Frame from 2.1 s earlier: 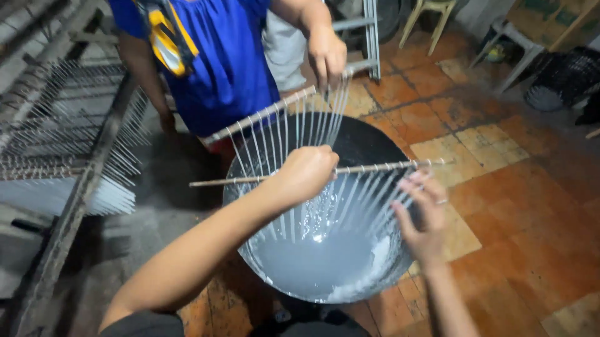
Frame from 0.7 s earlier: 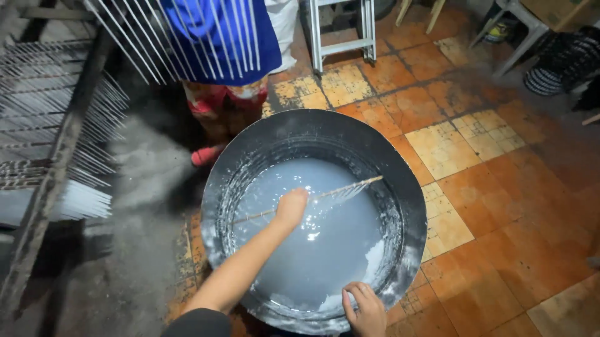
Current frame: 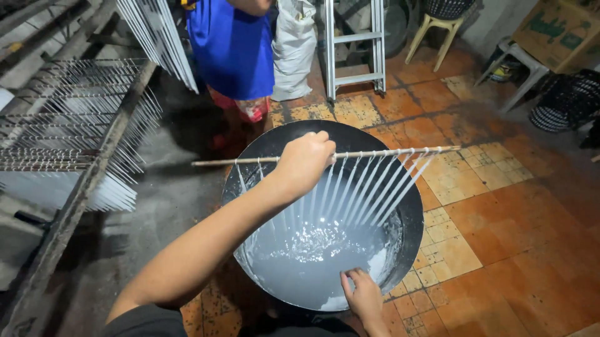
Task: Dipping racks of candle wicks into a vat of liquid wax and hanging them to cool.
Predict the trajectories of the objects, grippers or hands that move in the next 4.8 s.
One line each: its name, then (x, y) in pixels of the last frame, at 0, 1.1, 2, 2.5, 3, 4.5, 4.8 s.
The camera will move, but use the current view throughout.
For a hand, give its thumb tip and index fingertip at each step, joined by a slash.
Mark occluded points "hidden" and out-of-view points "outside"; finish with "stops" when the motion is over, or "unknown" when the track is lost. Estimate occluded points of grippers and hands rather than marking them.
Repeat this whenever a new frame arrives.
wooden rod with hanging wax-coated wicks: (328, 178) (334, 183) (325, 178) (318, 190) (314, 234) (321, 188) (323, 185)
left hand: (332, 158)/(323, 163) (339, 161)/(329, 163) (327, 162)/(319, 163) (309, 190)/(310, 190) (305, 246)/(309, 243) (331, 167)/(327, 160) (331, 159)/(327, 150)
right hand: (342, 275)/(344, 278) (342, 277)/(346, 280) (339, 274)/(342, 279) (339, 272)/(342, 277) (337, 270)/(340, 277) (368, 165)/(368, 156) (374, 157)/(377, 149)

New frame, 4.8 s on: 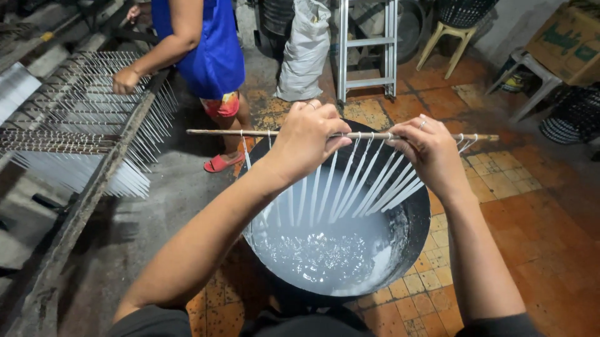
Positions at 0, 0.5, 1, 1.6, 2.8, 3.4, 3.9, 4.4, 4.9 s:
wooden rod with hanging wax-coated wicks: (339, 167) (346, 169) (342, 167) (337, 175) (328, 184) (338, 148) (339, 154) stops
left hand: (348, 142)/(345, 134) (354, 144)/(348, 137) (347, 142)/(342, 139) (336, 158)/(329, 155) (325, 175)/(320, 182) (347, 125)/(336, 123) (350, 131)/(338, 129) (346, 130)/(338, 128) (344, 136)/(336, 134)
right hand: (388, 142)/(391, 135) (393, 146)/(395, 137) (412, 148)/(410, 135) (372, 218)/(376, 203) (343, 259)/(345, 259) stops

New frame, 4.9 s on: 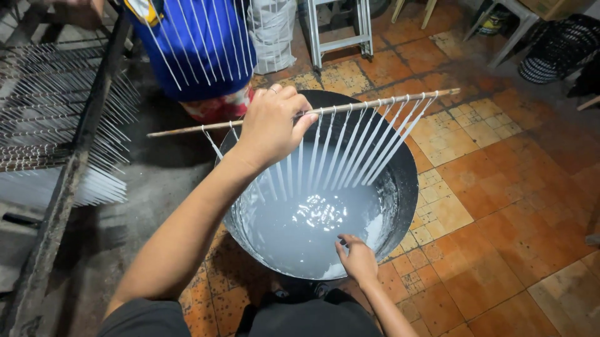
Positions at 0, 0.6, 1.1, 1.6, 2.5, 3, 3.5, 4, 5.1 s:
wooden rod with hanging wax-coated wicks: (314, 140) (315, 152) (317, 170) (320, 181) (324, 183) (324, 183) (323, 183) (313, 156) (310, 185)
left hand: (316, 116)/(307, 115) (319, 131)/(311, 130) (320, 152)/(312, 151) (322, 171)/(315, 170) (325, 172)/(318, 175) (326, 174)/(319, 173) (327, 171)/(319, 171) (313, 148)/(307, 149) (310, 191)/(305, 194)
right hand: (336, 242)/(338, 237) (336, 242)/(338, 238) (336, 242)/(338, 238) (336, 242)/(338, 240) (336, 244)/(338, 241) (336, 244)/(340, 246) (342, 250)/(340, 247) (344, 246)/(343, 250) (340, 241)/(339, 242)

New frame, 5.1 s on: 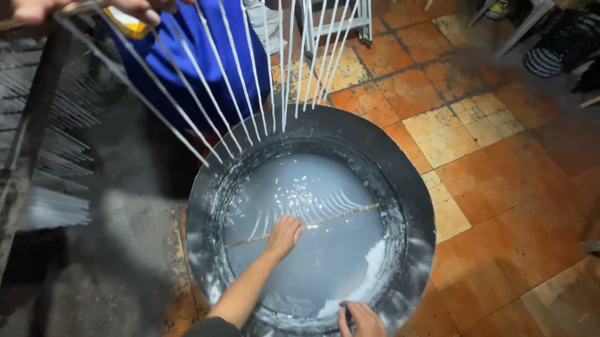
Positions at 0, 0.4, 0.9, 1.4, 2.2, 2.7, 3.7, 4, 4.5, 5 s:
wooden rod with hanging wax-coated wicks: (304, 220) (307, 234) (326, 298) (351, 300) (341, 311) (332, 308) (320, 246) (305, 230) (306, 231) (314, 272)
left hand: (303, 227)/(297, 231) (307, 236)/(300, 239) (348, 274)/(328, 263) (374, 262)/(363, 245) (379, 268)/(376, 250) (365, 270)/(356, 254) (311, 235)/(305, 228) (300, 231)/(296, 230) (299, 234)/(295, 237) (317, 266)/(305, 265)
right hand: (341, 309)/(338, 308) (343, 306)/(342, 296) (402, 260)/(400, 244) (482, 260)/(484, 236) (428, 280)/(421, 252) (414, 275)/(400, 253) (353, 240)/(351, 214) (338, 297)/(335, 281) (338, 314)/(336, 301) (367, 292)/(376, 281)

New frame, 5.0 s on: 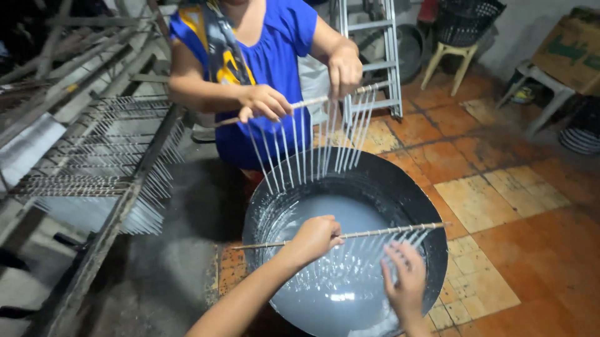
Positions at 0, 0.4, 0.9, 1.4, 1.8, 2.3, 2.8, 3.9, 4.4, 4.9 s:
wooden rod with hanging wax-coated wicks: (341, 247) (348, 265) (352, 271) (357, 272) (359, 273) (359, 269) (363, 264) (338, 223) (335, 234) (341, 198)
left hand: (343, 243)/(335, 241) (347, 259)/(341, 255) (351, 262)/(345, 251) (351, 261)/(348, 253) (351, 263)/(348, 257) (331, 250)/(328, 244) (363, 260)/(362, 250) (339, 224)/(335, 224) (333, 235)/(328, 236) (350, 176)/(340, 179)
right hand: (380, 262)/(386, 246) (372, 257)/(371, 249) (382, 258)/(380, 250) (386, 260)/(390, 248) (386, 262)/(391, 251) (395, 261)/(398, 252) (388, 262)/(391, 254) (363, 305)/(364, 299) (365, 305)/(365, 302) (365, 309)/(364, 310)

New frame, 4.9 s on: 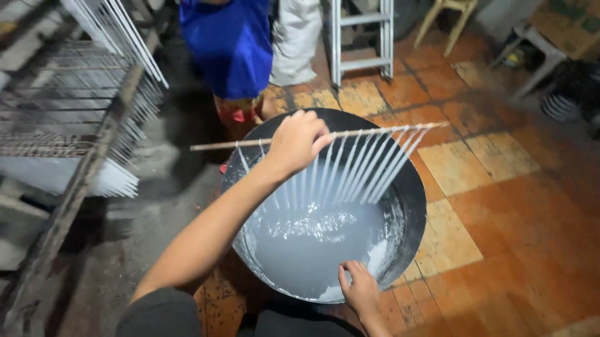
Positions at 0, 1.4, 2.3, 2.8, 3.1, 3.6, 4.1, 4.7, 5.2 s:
wooden rod with hanging wax-coated wicks: (321, 161) (338, 146) (324, 189) (316, 203) (321, 184) (337, 149) (337, 163) (323, 163) (317, 163)
left hand: (332, 137)/(320, 140) (351, 112)/(337, 115) (318, 186)/(315, 189) (315, 202)/(308, 207) (324, 174)/(317, 178) (351, 114)/(337, 116) (348, 125)/(335, 123) (339, 124)/(326, 125) (336, 127)/(323, 130)
right hand: (341, 269)/(340, 270) (345, 269)/(342, 267) (343, 268)/(341, 268) (344, 268)/(342, 269) (344, 268)/(343, 271) (345, 271)/(344, 273) (471, 130)/(487, 105) (446, 134)/(441, 120) (435, 127)/(431, 119)

